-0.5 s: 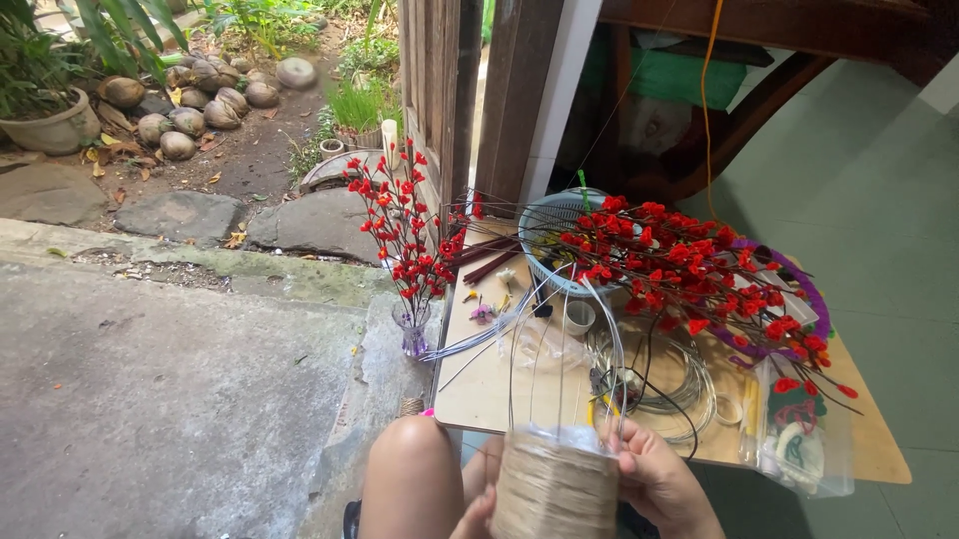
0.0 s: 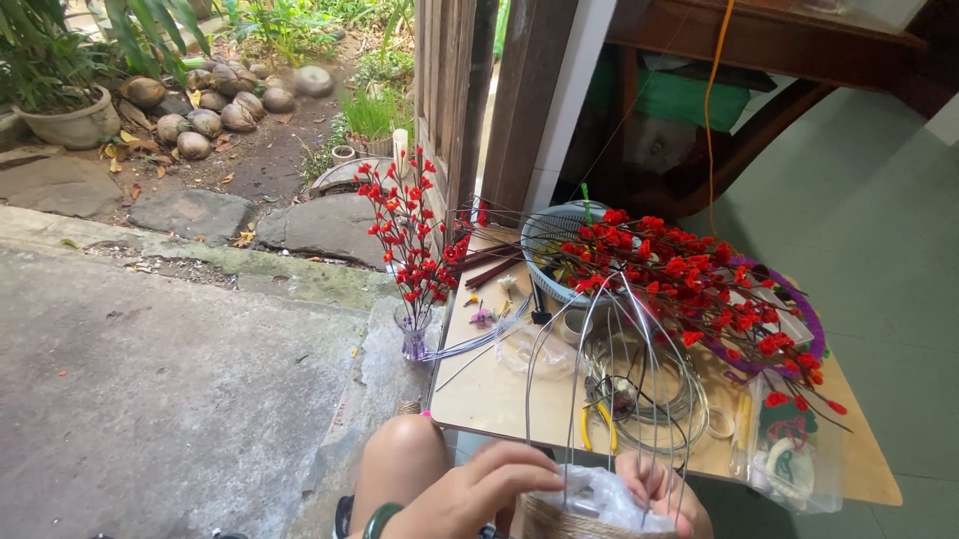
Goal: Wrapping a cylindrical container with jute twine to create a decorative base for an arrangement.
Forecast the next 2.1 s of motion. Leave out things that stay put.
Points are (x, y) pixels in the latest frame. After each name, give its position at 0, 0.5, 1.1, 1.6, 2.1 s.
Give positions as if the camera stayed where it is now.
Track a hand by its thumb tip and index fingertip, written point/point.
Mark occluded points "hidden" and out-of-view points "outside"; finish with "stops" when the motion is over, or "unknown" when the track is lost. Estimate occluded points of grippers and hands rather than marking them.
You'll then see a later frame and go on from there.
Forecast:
jute-wrapped container with wire ribs: (596, 517) (573, 512) (513, 510) (512, 520) (505, 523)
left hand: (533, 537)/(553, 492) (539, 516)/(537, 512) (513, 477)/(499, 481) (519, 485)/(508, 488) (518, 488)/(510, 494)
right hand: (687, 520)/(643, 495) (634, 491)/(596, 464) (551, 485)/(553, 480) (545, 488)/(546, 488) (545, 496)/(544, 498)

